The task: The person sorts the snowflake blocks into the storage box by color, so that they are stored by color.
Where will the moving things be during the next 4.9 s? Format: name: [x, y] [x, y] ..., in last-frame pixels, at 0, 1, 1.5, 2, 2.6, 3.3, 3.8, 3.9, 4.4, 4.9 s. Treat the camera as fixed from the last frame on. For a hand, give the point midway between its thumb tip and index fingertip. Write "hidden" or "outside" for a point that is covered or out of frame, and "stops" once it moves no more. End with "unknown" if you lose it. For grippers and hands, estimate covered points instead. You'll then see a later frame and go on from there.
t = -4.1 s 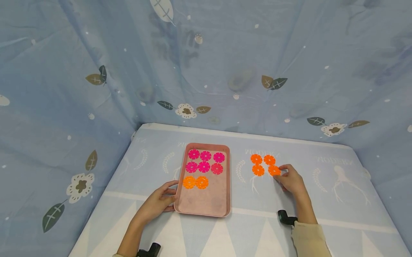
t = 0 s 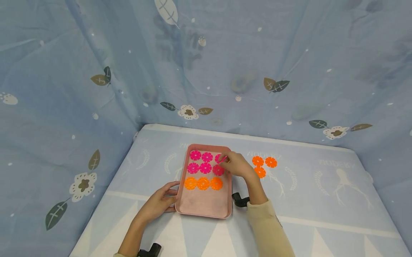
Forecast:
orange snowflake block: [271, 162] [271, 162] [271, 162] [271, 162] [271, 162] [272, 163] [272, 162] [271, 162] [264, 160] [252, 159]
right hand: [218, 163] [246, 162] [259, 162] [275, 158] [272, 162] [276, 162] [276, 161] [275, 160] [269, 157] [257, 156]

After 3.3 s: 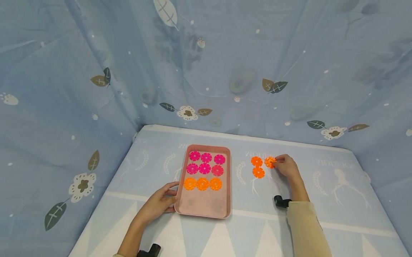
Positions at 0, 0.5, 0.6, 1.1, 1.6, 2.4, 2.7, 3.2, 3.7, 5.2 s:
orange snowflake block: [270, 163] [270, 162] [270, 162] [263, 160] [250, 159] [217, 161] [201, 164] [189, 187] [187, 200] [187, 200]
right hand: [274, 163] [274, 161] [274, 160] [268, 157] [255, 156] [219, 156] [203, 160] [188, 181] [185, 192] [233, 166]

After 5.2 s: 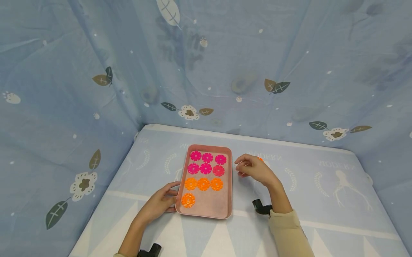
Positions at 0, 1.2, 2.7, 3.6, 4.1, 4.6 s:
orange snowflake block: hidden [259, 173] [260, 172] [243, 161] [224, 157] [203, 165]
right hand: [235, 167] [261, 171] [263, 170] [246, 159] [226, 154] [205, 161]

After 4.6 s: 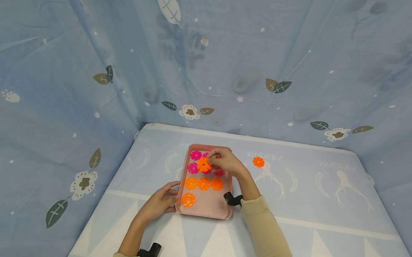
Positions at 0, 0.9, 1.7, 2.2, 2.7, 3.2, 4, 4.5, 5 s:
orange snowflake block: [203, 165] [202, 199] stops
right hand: [205, 160] [200, 191] [206, 183] [222, 165] [238, 162] [252, 159] [261, 159] [259, 162] [261, 162]

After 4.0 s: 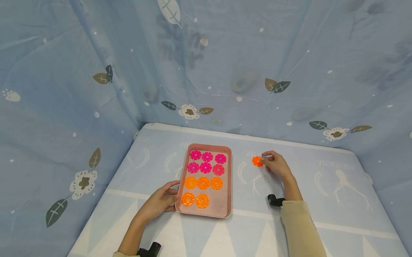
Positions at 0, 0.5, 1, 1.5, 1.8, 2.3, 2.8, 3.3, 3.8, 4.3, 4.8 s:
orange snowflake block: [257, 161] [258, 161] [258, 161] [258, 161] [258, 161] [252, 156] [243, 153] [227, 155] [210, 165] [207, 186] [216, 198]
right hand: [260, 158] [259, 162] [260, 162] [262, 160] [261, 159] [255, 155] [246, 151] [229, 152] [212, 161] [207, 180] [212, 192]

